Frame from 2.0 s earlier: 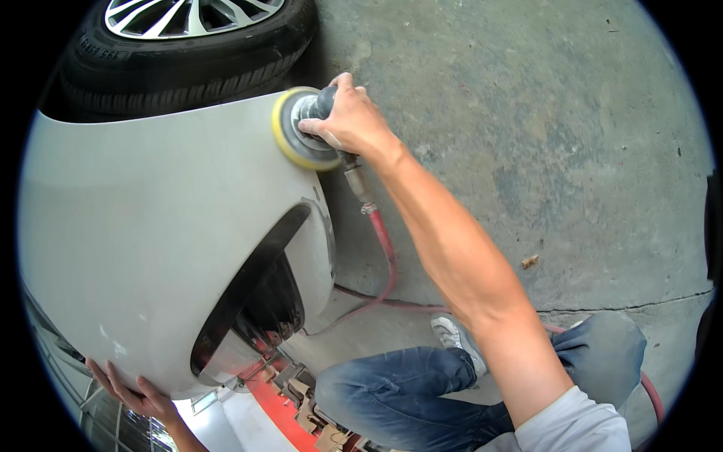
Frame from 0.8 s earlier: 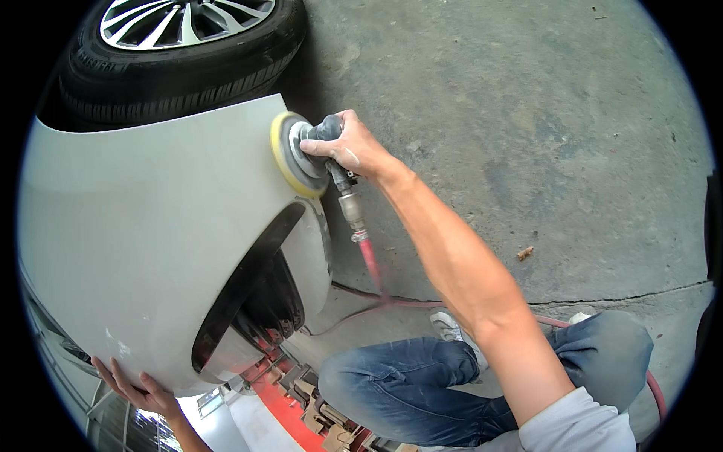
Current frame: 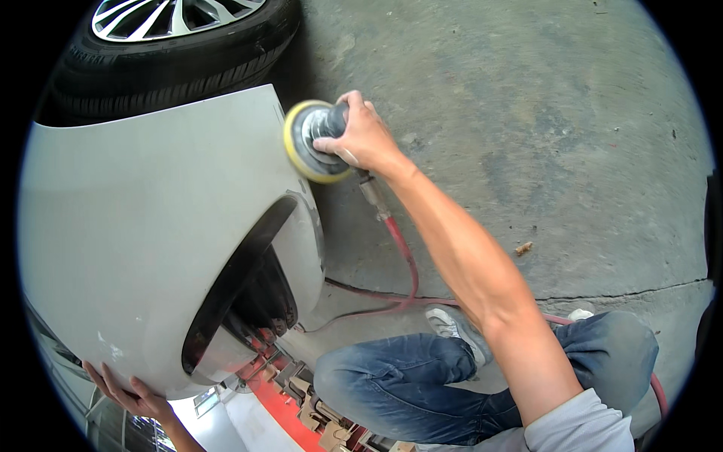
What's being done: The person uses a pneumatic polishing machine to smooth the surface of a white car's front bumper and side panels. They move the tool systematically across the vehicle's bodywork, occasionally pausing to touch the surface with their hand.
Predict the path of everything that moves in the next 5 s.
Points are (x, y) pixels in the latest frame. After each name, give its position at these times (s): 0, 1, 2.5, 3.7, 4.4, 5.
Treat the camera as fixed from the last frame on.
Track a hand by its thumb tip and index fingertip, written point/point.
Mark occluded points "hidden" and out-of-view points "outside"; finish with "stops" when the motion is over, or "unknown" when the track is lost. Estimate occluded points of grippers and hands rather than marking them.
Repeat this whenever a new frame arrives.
pneumatic polisher with yellow pad: (323, 138) (294, 142) (285, 151) (333, 188) (335, 188) (297, 160)
red air hose: (412, 269) (381, 267) (369, 283) (390, 310) (398, 305) (382, 281)
right hand: (317, 144)/(348, 101) (294, 147)/(324, 103) (286, 154)/(319, 111) (329, 197)/(358, 164) (330, 200)/(356, 162) (296, 171)/(325, 125)

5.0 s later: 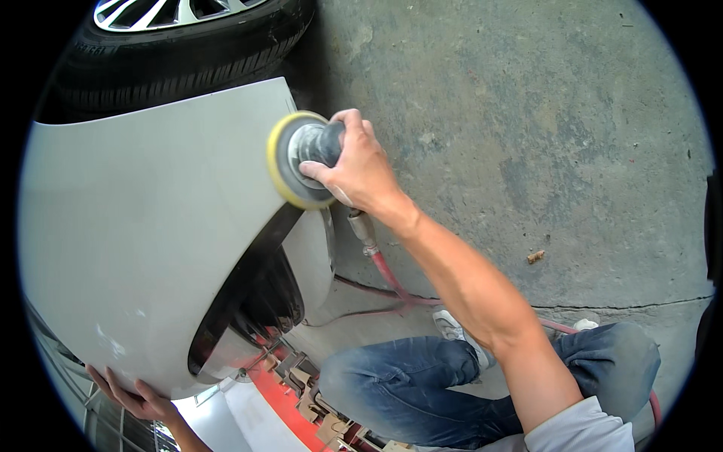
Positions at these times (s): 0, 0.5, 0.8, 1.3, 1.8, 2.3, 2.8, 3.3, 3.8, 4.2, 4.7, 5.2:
pneumatic polisher with yellow pad: (311, 156) (307, 118) (288, 103) (303, 110) (318, 134) (344, 204) (314, 103) (311, 124) (299, 114) (324, 147) (405, 102) (466, 87)
red air hose: (394, 285) (390, 258) (377, 250) (379, 252) (393, 268) (410, 322) (384, 253) (389, 268) (376, 262) (388, 279) (408, 270) (419, 273)
left hand: (129, 381)/(101, 364) (132, 382)/(104, 365) (133, 384)/(105, 367) (132, 380)/(105, 363) (132, 380)/(103, 364) (130, 380)/(102, 364) (132, 380)/(103, 364) (134, 380)/(105, 365) (142, 378)/(113, 363) (147, 374)/(119, 361) (148, 364)/(121, 355) (142, 360)/(117, 351)
right hand: (309, 168)/(341, 121) (300, 129)/(333, 83) (283, 117)/(320, 72) (298, 113)/(333, 81) (314, 130)/(340, 104) (340, 202)/(358, 177) (305, 110)/(343, 71) (304, 131)/(339, 91) (300, 125)/(334, 82) (324, 155)/(349, 118) (403, 105)/(444, 81) (463, 93)/(509, 75)

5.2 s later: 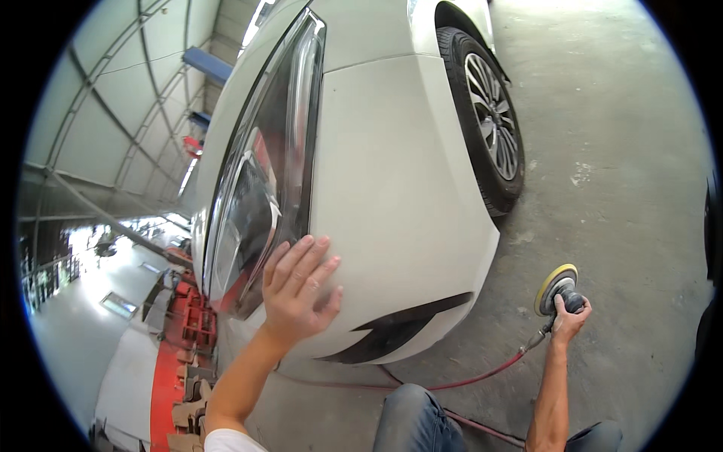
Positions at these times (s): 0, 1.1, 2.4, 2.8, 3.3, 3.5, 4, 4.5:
pneumatic polisher with yellow pad: (561, 294) (409, 132) (397, 119) (392, 119) (391, 133) (396, 144) (408, 148) (578, 424)
red air hose: (474, 380) (409, 213) (393, 184) (391, 182) (391, 200) (394, 210) (414, 224) (426, 443)
left hand: (333, 286)/(333, 259) (257, 153)/(273, 124) (254, 154)/(271, 120) (255, 152)/(271, 119) (254, 150)/(270, 115) (256, 149)/(271, 118) (253, 146)/(270, 116) (257, 138)/(272, 106)
right hand: (560, 295)/(581, 296) (408, 161)/(434, 115) (393, 147)/(412, 103) (392, 145)/(411, 102) (391, 162)/(416, 113) (398, 172)/(423, 124) (407, 183)/(433, 131) (571, 432)/(611, 422)

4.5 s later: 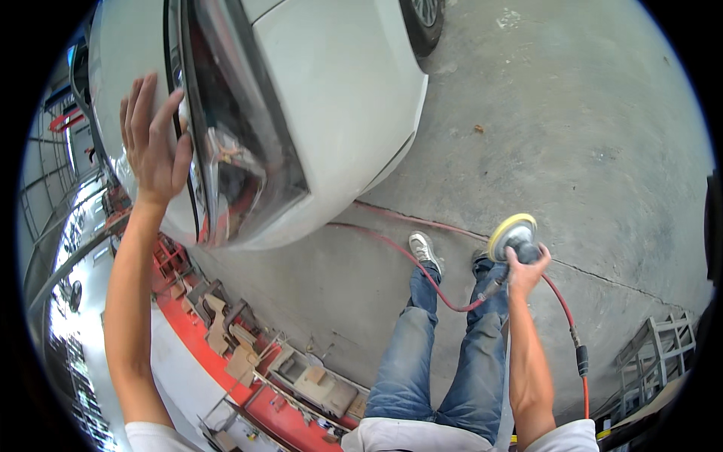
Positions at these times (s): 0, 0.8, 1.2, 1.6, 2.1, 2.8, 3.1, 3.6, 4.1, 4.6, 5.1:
pneumatic polisher with yellow pad: (515, 241) (520, 275) (494, 289) (495, 303) (413, 332) (320, 323) (257, 304) (191, 259) (175, 207) (142, 165) (133, 132)
red air hose: (415, 262) (395, 263) (386, 268) (376, 266) (363, 348) (344, 390) (301, 368) (258, 310) (196, 262) (148, 217) (167, 180)
left hand: (182, 129)/(178, 87) (213, 177)/(196, 147) (274, 259)/(252, 242) (395, 347)/(393, 328) (373, 370)/(371, 366) (336, 393)/(333, 393) (292, 382)/(293, 384) (257, 338)/(260, 342) (189, 277)/(192, 280) (173, 254)/(175, 255) (146, 192)/(148, 196)
right hand: (511, 247)/(539, 244) (513, 281)/(539, 281) (487, 294)/(515, 293) (491, 308)/(514, 312) (405, 336)/(433, 330) (311, 329)/(334, 322) (251, 304)/(259, 299) (187, 259)/(191, 255) (173, 206)/(176, 204) (138, 168)/(144, 162) (130, 132)/(132, 131)

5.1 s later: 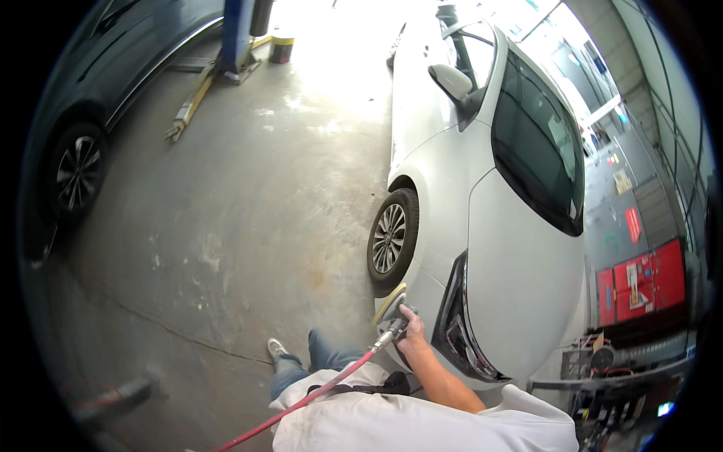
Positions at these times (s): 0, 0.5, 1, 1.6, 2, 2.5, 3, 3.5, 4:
pneumatic polisher with yellow pad: (393, 308) (375, 207) (368, 108) (381, 78) (385, 36) (386, 40) (385, 27) (382, 17) (379, 12)
red air hose: (288, 412) (247, 332) (264, 216) (282, 109) (312, 72) (322, 45) (334, 21) (342, 6) outside
left hand: (172, 431)/(176, 436) (136, 301)/(144, 311) (175, 208)/(176, 225) (219, 80)/(217, 91) (265, 51)/(266, 59) (296, 31)/(291, 37) (317, 9)/(313, 12) outside outside
right hand: (401, 306)/(401, 307) (380, 205)/(381, 207) (372, 104)/(375, 109) (384, 75)/(384, 80) (388, 34)/(389, 36) (390, 37)/(390, 42) (387, 26)/(386, 30) (382, 16)/(381, 17) (381, 11)/(378, 13)

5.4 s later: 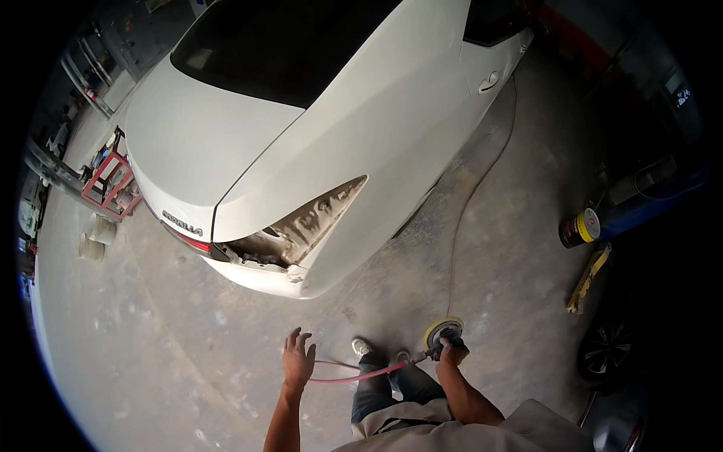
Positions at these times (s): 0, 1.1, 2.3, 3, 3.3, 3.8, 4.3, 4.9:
pneumatic polisher with yellow pad: (445, 338) (402, 296) (423, 215) (424, 220) (422, 217) (428, 216) stops
red air hose: (356, 377) (373, 360) (418, 298) (414, 292) (408, 283) (414, 278) (416, 273) (420, 273)
left hand: (313, 348)/(309, 336) (317, 256)/(315, 248) (301, 269)/(280, 261) stops
right hand: (441, 339)/(460, 345) (402, 301)/(414, 293) (417, 222)/(434, 212) (419, 227)/(436, 217) (418, 223)/(436, 214) (426, 221)/(443, 212) stops

